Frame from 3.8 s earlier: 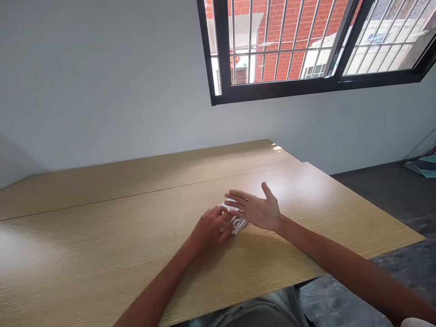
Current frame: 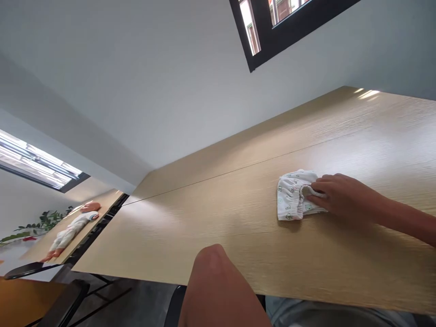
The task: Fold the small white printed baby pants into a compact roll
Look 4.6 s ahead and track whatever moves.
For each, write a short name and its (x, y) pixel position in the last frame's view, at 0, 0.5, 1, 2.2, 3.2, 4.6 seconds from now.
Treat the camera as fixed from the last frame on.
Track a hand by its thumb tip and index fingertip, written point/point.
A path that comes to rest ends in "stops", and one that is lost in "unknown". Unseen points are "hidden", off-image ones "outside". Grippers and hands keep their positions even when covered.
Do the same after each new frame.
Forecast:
white printed baby pants: (300, 195) (300, 195) (300, 192) (264, 107) (275, 207) (285, 196)
right hand: (308, 196)/(323, 200) (308, 196)/(323, 201) (316, 207)/(320, 211) (327, 98)/(313, 107) (307, 173)/(307, 171) (336, 213)/(324, 199)

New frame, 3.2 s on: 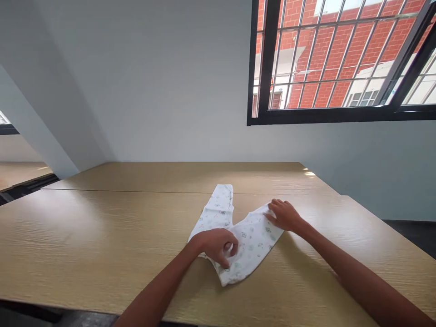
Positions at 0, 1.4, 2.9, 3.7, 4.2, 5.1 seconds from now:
white printed baby pants: (235, 236) (246, 227) (244, 218) (235, 213) (234, 213) (249, 224)
left hand: (227, 269)/(232, 257) (207, 237)/(210, 236) (208, 208)/(206, 215) (202, 219)/(208, 205) (201, 219)/(205, 213) (249, 230)/(247, 219)
right hand: (265, 214)/(265, 213) (277, 249)/(272, 237) (285, 207)/(287, 211) (261, 195)/(262, 195) (262, 198)/(263, 198) (276, 219)/(270, 205)

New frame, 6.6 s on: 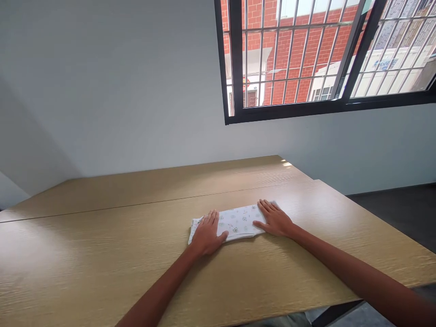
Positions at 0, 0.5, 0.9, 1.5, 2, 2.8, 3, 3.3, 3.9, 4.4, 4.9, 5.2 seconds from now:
white printed baby pants: (238, 223) (237, 222) (242, 237) (242, 254) (242, 254) (242, 254) (242, 254) (243, 255) (248, 256) stops
left hand: (228, 231)/(219, 213) (222, 228)/(219, 212) (225, 225)/(222, 228) (238, 248)/(238, 238) (236, 242)/(236, 241) (230, 243)/(227, 244) (229, 241)/(227, 244) (229, 240)/(229, 245) (235, 241)/(235, 246) (235, 246)/(234, 243) (233, 253)/(233, 239) (232, 251)/(231, 245)
right hand: (254, 223)/(257, 203) (255, 225)/(257, 209) (266, 244)/(267, 234) (250, 239)/(250, 241) (248, 237)/(248, 238) (248, 236)/(249, 239) (248, 235)/(249, 239) (249, 235)/(248, 238) (247, 242)/(244, 241) (249, 243)/(244, 235) (248, 242)/(245, 237) (249, 241)/(246, 240)

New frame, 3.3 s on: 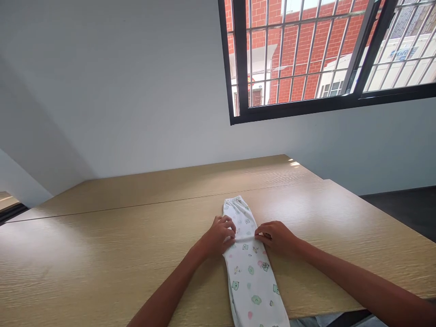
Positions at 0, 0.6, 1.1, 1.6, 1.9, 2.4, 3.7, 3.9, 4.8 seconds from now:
left hand: (235, 240)/(235, 245) (241, 241)/(241, 246) (241, 246)/(241, 243) (240, 254)/(239, 240) (239, 251)/(238, 245) (238, 258)/(238, 241) (228, 241)/(239, 238) (231, 238)/(242, 235) (228, 238)/(240, 238)

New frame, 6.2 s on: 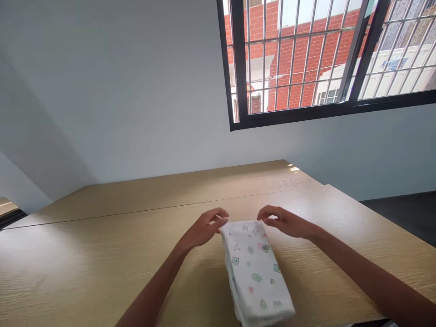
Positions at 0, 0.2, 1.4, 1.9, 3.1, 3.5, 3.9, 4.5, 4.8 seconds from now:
white printed baby pants: (255, 268) (249, 258) (247, 261) (247, 257) (246, 253) (247, 251) (251, 249) (241, 254) (240, 254)
left hand: (227, 220)/(229, 223) (229, 231)/(232, 226) (239, 278)/(238, 255) (239, 239)/(235, 239) (243, 249)/(242, 235) (242, 245)/(243, 233) (239, 257)/(254, 252) (239, 244)/(245, 249) (237, 242)/(245, 244)
right hand: (266, 220)/(262, 225) (266, 226)/(263, 226) (257, 263)/(251, 250) (258, 244)/(261, 244) (260, 249)/(256, 253) (259, 251)/(252, 250) (257, 247)/(256, 246) (257, 260)/(256, 263) (258, 255)/(250, 255)

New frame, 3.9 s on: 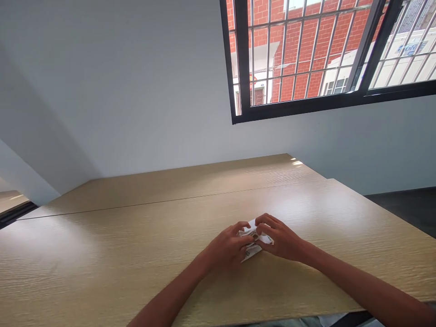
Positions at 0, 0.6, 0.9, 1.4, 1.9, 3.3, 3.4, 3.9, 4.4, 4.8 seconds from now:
white printed baby pants: (253, 241) (243, 245) (242, 245) (245, 248) hidden (248, 233) stops
left hand: (241, 247)/(256, 243) (241, 235)/(247, 240) (239, 234)/(246, 236) (229, 231)/(229, 232) unknown
right hand: (259, 238)/(257, 237) (259, 251)/(257, 254) (260, 246)/(252, 246) (262, 235)/(262, 235) unknown

